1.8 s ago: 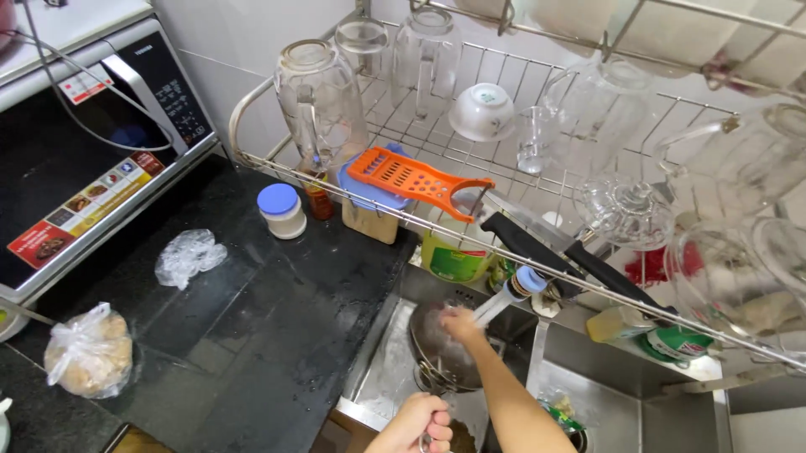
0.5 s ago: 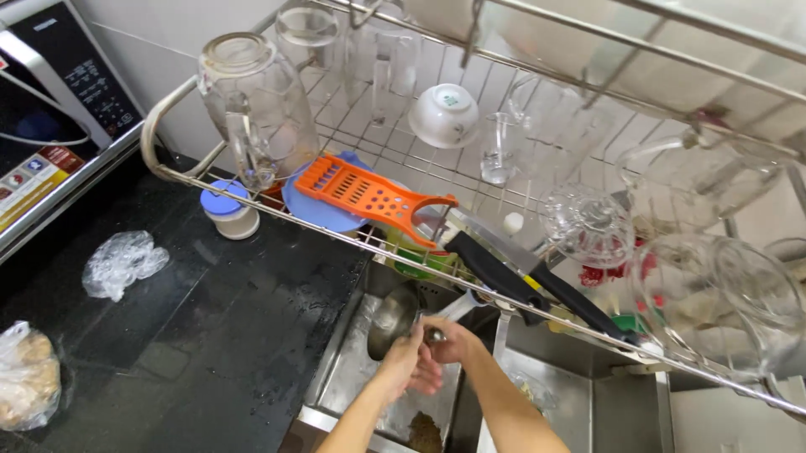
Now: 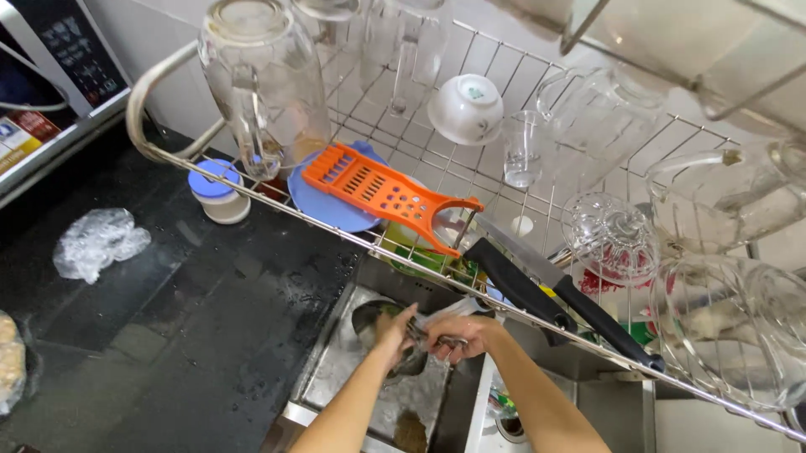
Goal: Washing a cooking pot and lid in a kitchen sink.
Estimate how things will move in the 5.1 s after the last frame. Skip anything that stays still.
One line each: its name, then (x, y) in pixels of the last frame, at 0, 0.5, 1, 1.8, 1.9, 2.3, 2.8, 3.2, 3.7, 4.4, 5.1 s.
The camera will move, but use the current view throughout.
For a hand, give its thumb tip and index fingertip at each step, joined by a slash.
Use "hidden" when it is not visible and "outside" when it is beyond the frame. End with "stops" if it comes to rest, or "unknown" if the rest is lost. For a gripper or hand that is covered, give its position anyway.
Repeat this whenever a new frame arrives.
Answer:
stainless steel saucepan with long handle: (389, 336) (379, 335) (368, 336) (409, 349) (415, 353) (432, 360) (428, 386) (455, 381) (437, 373) (458, 377) (449, 368)
left hand: (409, 311)/(407, 315) (394, 315)/(391, 320) (390, 317)/(386, 320) (400, 316)/(403, 322) (399, 315)/(400, 317) (420, 348)/(418, 333) (458, 350)/(446, 349) (460, 386)/(455, 350) (432, 343)/(426, 339) (434, 342)/(430, 337) (430, 337)/(429, 336)
right hand: (429, 341)/(431, 341) (443, 342)/(446, 343) (438, 345)/(434, 341) (435, 376)/(436, 393) (436, 389)/(438, 407) (431, 393)/(434, 396) (436, 436)/(435, 425) (432, 416)/(432, 417) (417, 413)/(416, 408) (445, 421)/(446, 424) (454, 402)/(449, 396)

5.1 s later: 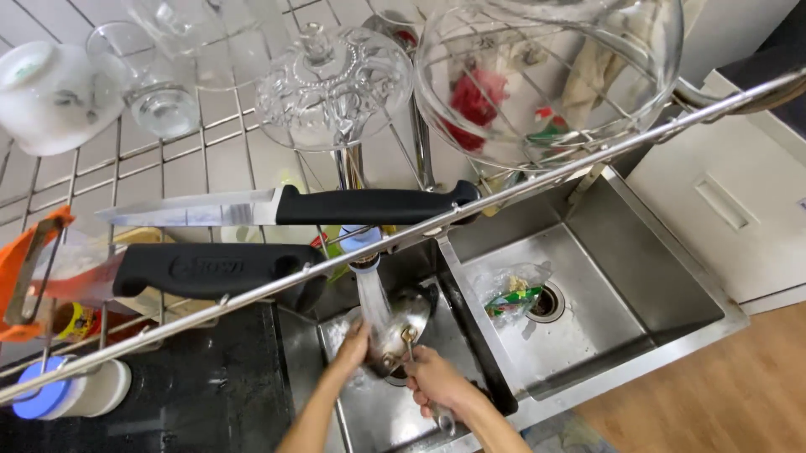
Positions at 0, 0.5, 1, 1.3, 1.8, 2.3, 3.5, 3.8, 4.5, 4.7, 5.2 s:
stainless steel saucepan with long handle: (397, 330) (351, 338) (349, 347) (345, 342) (376, 360) (373, 343) (348, 362) (352, 348) (388, 359) (384, 336) (380, 361)
left hand: (368, 317)/(374, 314) (355, 340)/(371, 343) (360, 354)/(371, 343) (368, 364)/(375, 351) (403, 336)/(394, 333) (381, 334)/(384, 334) (355, 342)/(355, 341) (367, 323)/(370, 332) (418, 335)/(422, 335) (375, 321)/(377, 300) (382, 310)/(382, 312)
right hand: (405, 364)/(400, 361) (392, 350)/(397, 352) (367, 339)/(376, 340) (377, 344)/(396, 352) (412, 389)/(406, 388) (410, 369)/(409, 373) (379, 331)/(372, 317) (402, 354)/(404, 351) (426, 389)/(420, 388) (421, 383)/(421, 384) (409, 380)/(412, 382)

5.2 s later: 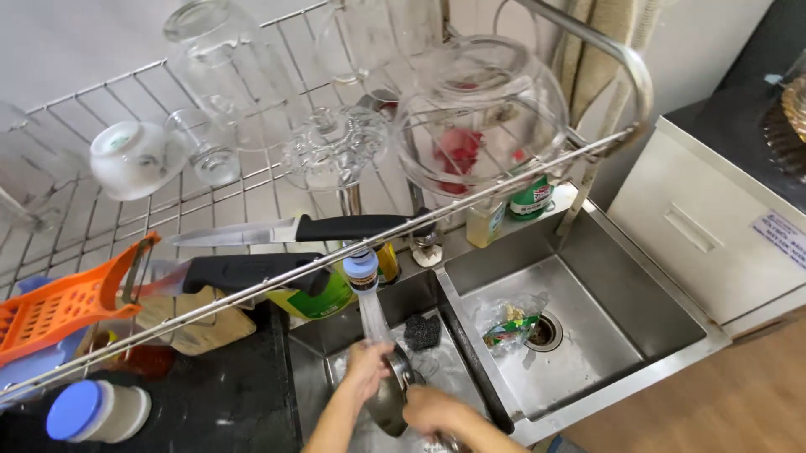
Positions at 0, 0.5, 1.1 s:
stainless steel saucepan with long handle: (389, 391) (372, 363) (387, 375)
left hand: (391, 343)/(391, 345) (332, 373)/(339, 369) (374, 345)/(378, 324)
right hand: (416, 409)/(419, 412) (346, 323)/(348, 324) (388, 302)/(388, 284)

